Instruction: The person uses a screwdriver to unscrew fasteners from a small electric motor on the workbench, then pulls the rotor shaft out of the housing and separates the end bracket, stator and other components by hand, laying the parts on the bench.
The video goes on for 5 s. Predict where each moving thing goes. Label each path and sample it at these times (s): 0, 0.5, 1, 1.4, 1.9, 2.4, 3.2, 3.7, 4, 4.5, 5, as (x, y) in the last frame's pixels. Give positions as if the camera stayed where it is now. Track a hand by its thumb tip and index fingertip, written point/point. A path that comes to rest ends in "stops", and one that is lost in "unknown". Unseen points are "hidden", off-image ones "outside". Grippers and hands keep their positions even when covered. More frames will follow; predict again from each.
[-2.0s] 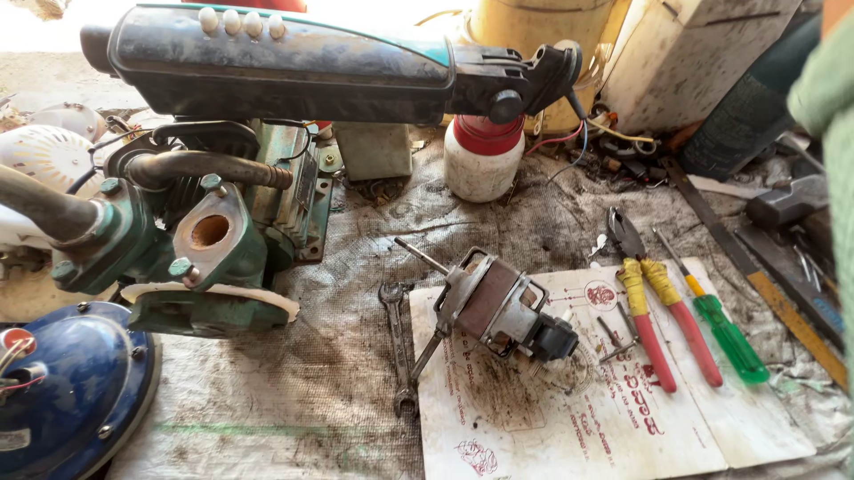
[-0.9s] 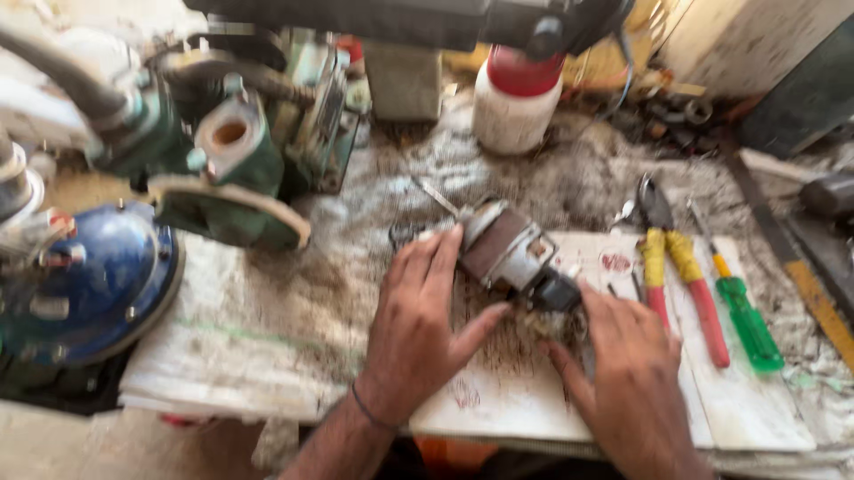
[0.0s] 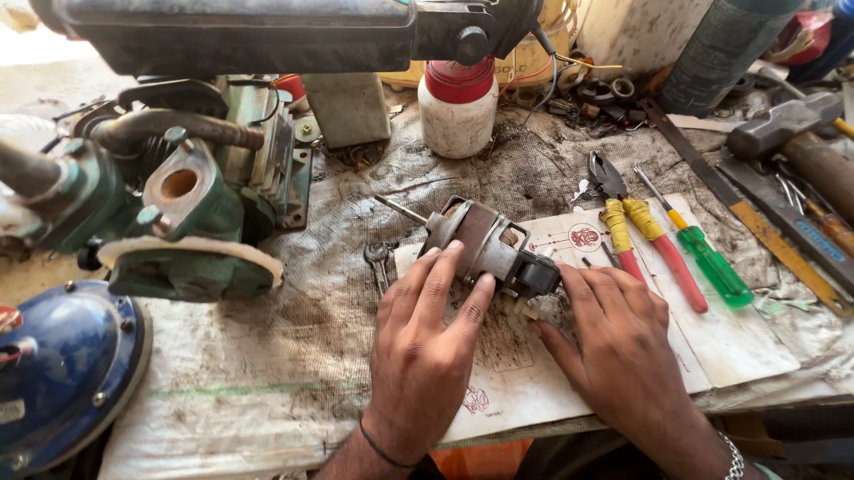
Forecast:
green-handled screwdriver: (694, 241) (694, 241) (706, 224) (600, 326) (601, 330) (603, 332) (598, 325) (600, 326) (604, 323) stops
brown motor stator with windings: (474, 237) (484, 216) (480, 222) stops
motor end cover with black gearbox: (520, 264) (531, 252) stops
round metal end bracket with rod: (447, 225) (456, 209) (455, 198) (448, 214) (449, 216) stops
brass-coloured rotor with shaft: (403, 211) (414, 202) (397, 193) (404, 196) stops
left hand: (466, 317)/(484, 274) (487, 280)/(490, 258) (487, 282)/(460, 202) (486, 284)/(430, 207) (484, 286)/(431, 209) (485, 287)/(433, 209) (488, 289)/(436, 207) (493, 291)/(438, 206) stops
right hand: (541, 328)/(568, 266) (571, 304)/(591, 249) (704, 243)/(719, 215) (614, 341)/(614, 300) (616, 352)/(615, 309) (616, 351)/(616, 312) (604, 342)/(598, 309) (597, 342)/(596, 307) (605, 340)/(599, 306) (612, 335)/(603, 300) (609, 339)/(605, 300)

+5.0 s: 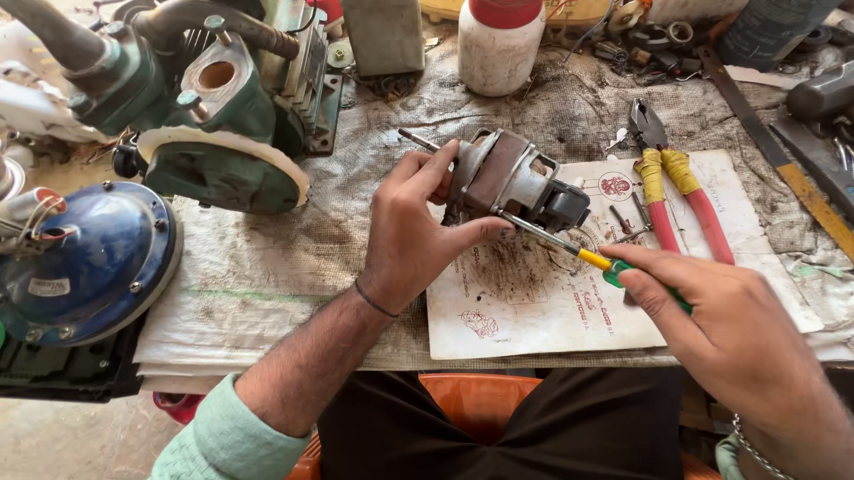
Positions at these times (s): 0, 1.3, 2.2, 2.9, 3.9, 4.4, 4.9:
green-handled screwdriver: (618, 271) (617, 277) (615, 279) (617, 278) (621, 279) (651, 262) (745, 203)
round metal end bracket with rod: (467, 161) (479, 148) (480, 146) stops
left hand: (507, 229)/(453, 142) (510, 236)/(489, 178) (487, 227)/(499, 210) (490, 227)/(494, 212) (490, 226)/(493, 200) (490, 227)/(506, 216) (492, 227)/(500, 216)
right hand: (616, 287)/(617, 250) (615, 296)/(614, 245) (612, 297)/(611, 252) (606, 297)/(603, 250) (612, 300)/(608, 246) (645, 285)/(650, 229) (735, 223)/(752, 182)

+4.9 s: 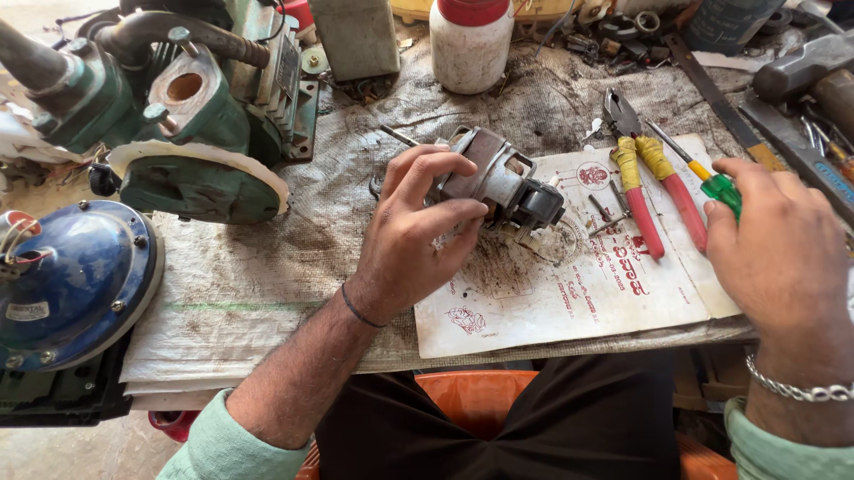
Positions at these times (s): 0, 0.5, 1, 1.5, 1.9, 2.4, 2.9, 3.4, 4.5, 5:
green-handled screwdriver: (717, 187) (643, 219) stops
brown motor stator with windings: (478, 156) (479, 175) (476, 179) (477, 180) (477, 183) (473, 186) (475, 191) (477, 198) (466, 199) (471, 202)
motor end cover with black gearbox: (526, 195) (525, 194) (509, 175) (512, 178) (513, 181) (496, 193) (505, 193) (524, 197) (603, 160) (679, 105)
round metal end bracket with rod: (456, 140) (454, 159) (451, 188) (446, 186) (448, 192) (447, 198) (447, 200) (448, 206) stops
brass-coloured rotor with shaft: (400, 136) (388, 139) hidden hidden hidden hidden hidden hidden (531, 190) (537, 202)
long dark screw: hidden hidden (501, 210) (591, 208) (592, 190) stops
left hand: (472, 225)/(478, 214) (479, 238)/(469, 166) (474, 247)/(453, 139) (483, 242)/(434, 129) (473, 240)/(446, 131) (476, 240)/(449, 130) (468, 242)/(455, 140) (468, 251)/(459, 145) (473, 254)/(459, 155) (465, 260)/(461, 157)
right hand: (709, 207)/(723, 166) (554, 245)/(558, 222) (511, 223)/(517, 207) (599, 195)/(606, 179) (589, 208)/(610, 157) (485, 254)/(472, 135) (494, 248)/(478, 139) (518, 255)/(506, 141) (582, 234)/(575, 118) (663, 151)/(689, 46)

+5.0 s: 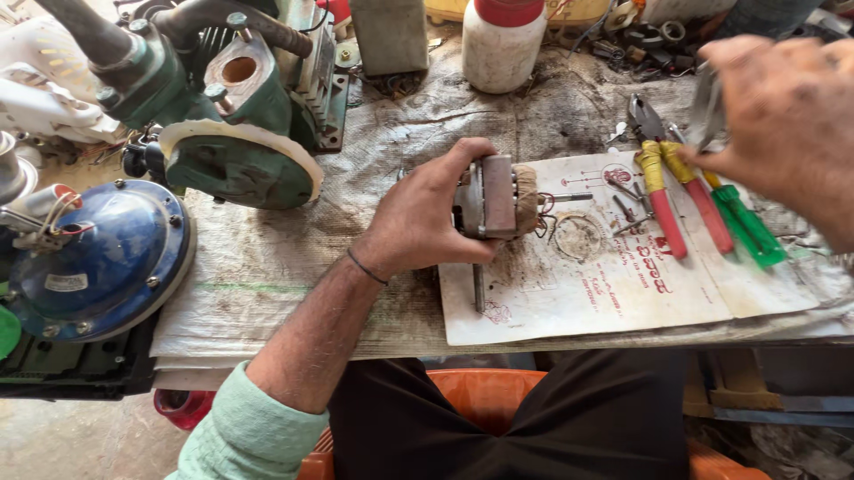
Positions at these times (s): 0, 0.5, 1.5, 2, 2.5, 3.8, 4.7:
brown motor stator with windings: (500, 196) (506, 197) (537, 199) (536, 195) (565, 198) (546, 207) (524, 212)
round metal end bracket with rod: (471, 201) (478, 205) (478, 207) (474, 204) (479, 205) (496, 214) (480, 220)
brass-coloured rotor with shaft: (566, 197) (567, 199) hidden hidden (509, 207) hidden (584, 223)
left hand: (491, 252)/(493, 151) (497, 251)/(497, 152) (501, 264)/(489, 154) (498, 257)/(487, 156) (506, 255)/(497, 156) (511, 265)/(510, 168) (499, 272)/(520, 160)
right hand: (686, 155)/(719, 54) (704, 119)/(647, 79) (519, 254)/(527, 156) (519, 257)/(523, 155) (550, 260)/(554, 162) (524, 267)/(530, 167) (599, 242)/(596, 226)

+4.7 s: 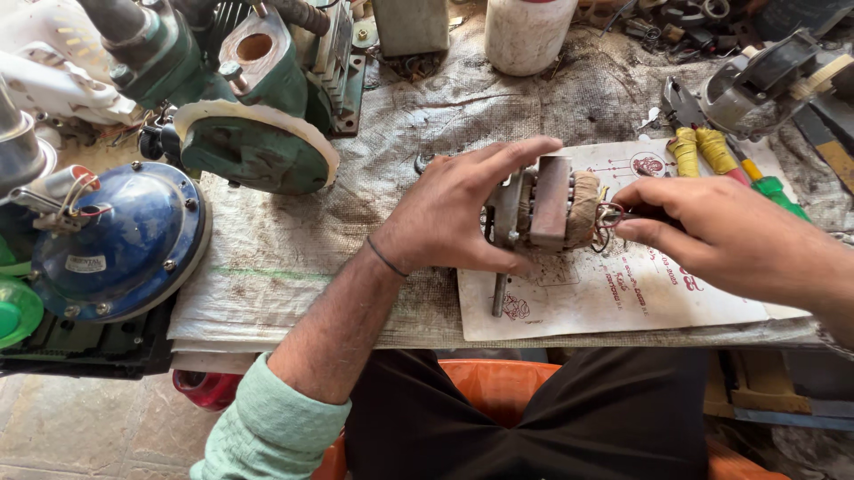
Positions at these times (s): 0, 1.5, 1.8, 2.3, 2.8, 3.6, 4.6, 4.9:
brown motor stator with windings: (552, 201) (556, 205) (549, 204) (536, 201) (527, 205) (533, 207) stops
brass-coloured rotor with shaft: (614, 213) (604, 209) (594, 206) (583, 206) (578, 209) (585, 211) (600, 219) (616, 219)
left hand: (524, 263)/(550, 146) (544, 253)/(559, 149) (539, 253)/(553, 153) (523, 247)/(534, 156) (522, 251)/(528, 160) stops
right hand: (630, 233)/(626, 217) (605, 220)/(615, 225) (598, 217)/(608, 228) (597, 217)/(601, 222) (616, 212)/(621, 220) (591, 215)/(584, 185) (598, 236)/(587, 217) (639, 250)/(637, 208)

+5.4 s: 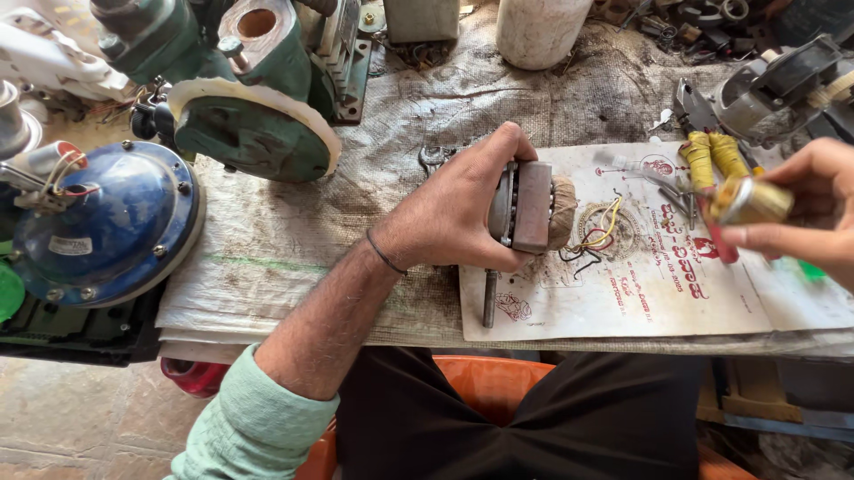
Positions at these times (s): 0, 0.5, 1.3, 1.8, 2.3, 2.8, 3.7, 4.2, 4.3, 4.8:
green-handled screwdriver: (809, 267) (809, 267) (809, 267) (809, 267) (809, 267) (809, 267) (809, 267) (809, 267) (809, 267) (815, 218)
brown motor stator with windings: (534, 208) (534, 206) (561, 205) (624, 197) (598, 168) (534, 127) (546, 111) stops
round metal end bracket with rod: (503, 207) (501, 205) (496, 206) (485, 208) (475, 208) (510, 239) (553, 249) (559, 245) stops
brass-coloured rotor with shaft: (753, 203) (658, 137) stops
left hand: (521, 257)/(532, 162) (523, 254)/(532, 161) (522, 274)/(531, 137) (507, 284)/(513, 149) (475, 288)/(509, 159) (473, 317)/(543, 188) (501, 303)/(500, 197) (556, 308)/(528, 195) (556, 303)/(536, 188) (552, 303)/(539, 190)
right hand: (732, 234)/(757, 193) (641, 168)/(696, 130) (562, 263)/(564, 160) (623, 252)/(646, 141) (608, 216)/(615, 118) (560, 170)/(506, 87) (585, 301)/(604, 259) (693, 248)/(725, 216) (763, 234)/(787, 198) (825, 274)/(845, 249)

